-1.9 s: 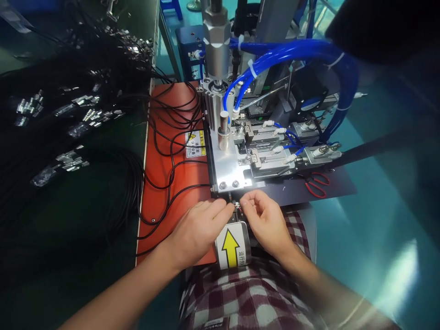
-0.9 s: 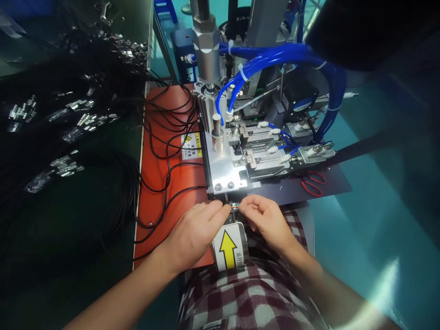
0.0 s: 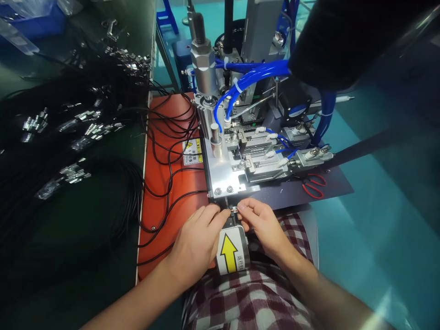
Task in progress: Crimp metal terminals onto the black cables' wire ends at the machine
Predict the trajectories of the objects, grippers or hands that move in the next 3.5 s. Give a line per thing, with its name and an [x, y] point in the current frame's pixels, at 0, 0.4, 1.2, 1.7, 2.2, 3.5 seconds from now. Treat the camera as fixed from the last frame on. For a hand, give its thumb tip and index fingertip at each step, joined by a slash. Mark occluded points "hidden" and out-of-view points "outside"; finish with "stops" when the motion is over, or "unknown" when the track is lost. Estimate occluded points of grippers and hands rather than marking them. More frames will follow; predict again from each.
left hand: [220, 223]/[231, 213] [221, 223]/[231, 213] [219, 224]/[232, 214] [223, 224]/[232, 213] [221, 225]/[232, 212] [199, 245]/[200, 217]
right hand: [237, 203]/[240, 215] [238, 203]/[241, 215] [237, 203]/[240, 213] [244, 198]/[244, 212] [237, 201]/[243, 219] [239, 202]/[243, 215]

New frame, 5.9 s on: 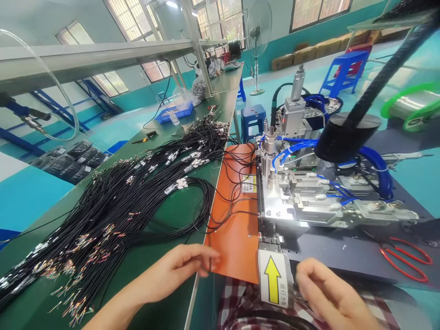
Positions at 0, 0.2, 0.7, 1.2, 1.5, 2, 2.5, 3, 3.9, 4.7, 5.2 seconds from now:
black cable with stripped wire ends: [210, 264] [249, 234] [270, 262] [281, 252] [284, 250] [283, 250] [282, 249] [287, 255] [282, 247] stops
left hand: [206, 255]/[214, 252] [236, 230]/[241, 230] [266, 273]/[281, 261] [279, 255]/[284, 241] [279, 254]/[289, 240] [281, 252]/[288, 245] [281, 250]/[287, 245] [288, 254]/[285, 259] [283, 244]/[282, 255] [283, 245]/[280, 251] [284, 247]/[278, 254]

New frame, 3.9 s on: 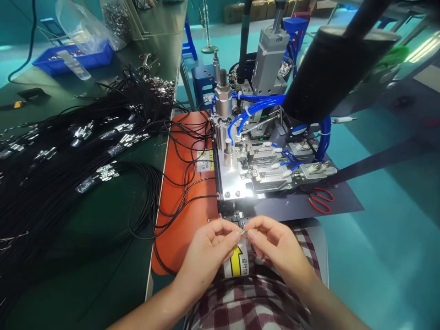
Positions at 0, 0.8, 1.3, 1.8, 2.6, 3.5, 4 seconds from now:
right hand: [245, 229]/[246, 234] [242, 239]/[245, 243] [243, 233]/[247, 239] [242, 234]/[245, 240] [247, 238]/[248, 248] [242, 233]/[247, 245] [241, 234]/[246, 245]

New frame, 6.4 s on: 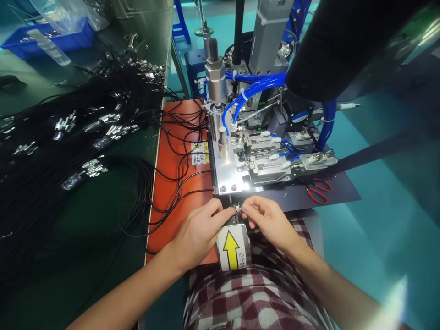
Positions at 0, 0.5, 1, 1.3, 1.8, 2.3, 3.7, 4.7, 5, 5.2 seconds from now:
right hand: [241, 204]/[245, 215] [240, 202]/[245, 214] [241, 203]/[245, 213] [241, 203]/[245, 212] [242, 206]/[244, 212] [241, 204]/[244, 213] [243, 204]/[244, 210] [241, 204]/[241, 210] [242, 204]/[245, 215] [242, 214]/[243, 219]

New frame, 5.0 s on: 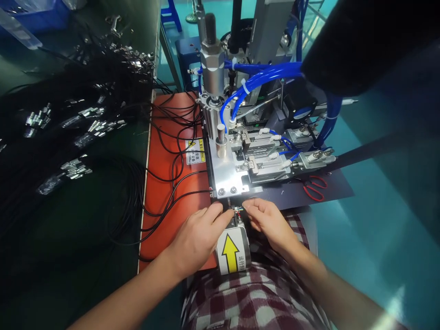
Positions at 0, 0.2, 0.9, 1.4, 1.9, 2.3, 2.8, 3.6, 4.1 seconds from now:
left hand: [224, 222]/[234, 213] [224, 221]/[234, 213] [221, 223]/[233, 213] [220, 226]/[233, 216] [218, 225]/[235, 212] [222, 226]/[235, 213] [224, 226]/[236, 215] [222, 225]/[234, 213] [205, 239]/[222, 216]
right hand: [241, 206]/[244, 217] [241, 216]/[243, 222] [243, 205]/[245, 214] [239, 203]/[243, 215] [239, 203]/[243, 216] [240, 209]/[243, 217] [239, 203]/[243, 214] stops

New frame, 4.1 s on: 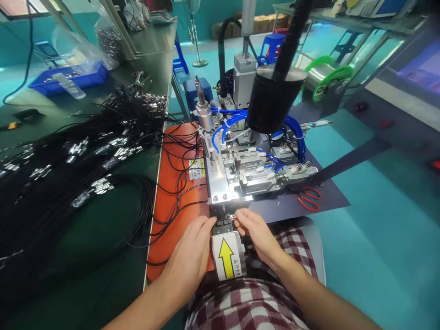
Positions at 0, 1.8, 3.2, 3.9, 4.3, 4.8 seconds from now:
black cable with stripped wire ends: hidden [177, 258] [233, 242] [233, 236] stops
left hand: [204, 242]/[219, 222] [174, 260]/[186, 245] [229, 241]/[234, 248] [236, 234]/[237, 229] [235, 232]/[231, 244] [234, 232]/[231, 246]
right hand: [236, 211]/[239, 224] [222, 278]/[206, 276] [238, 241]/[239, 248] [236, 238]/[241, 249] [237, 238]/[241, 247] [234, 233]/[238, 242]

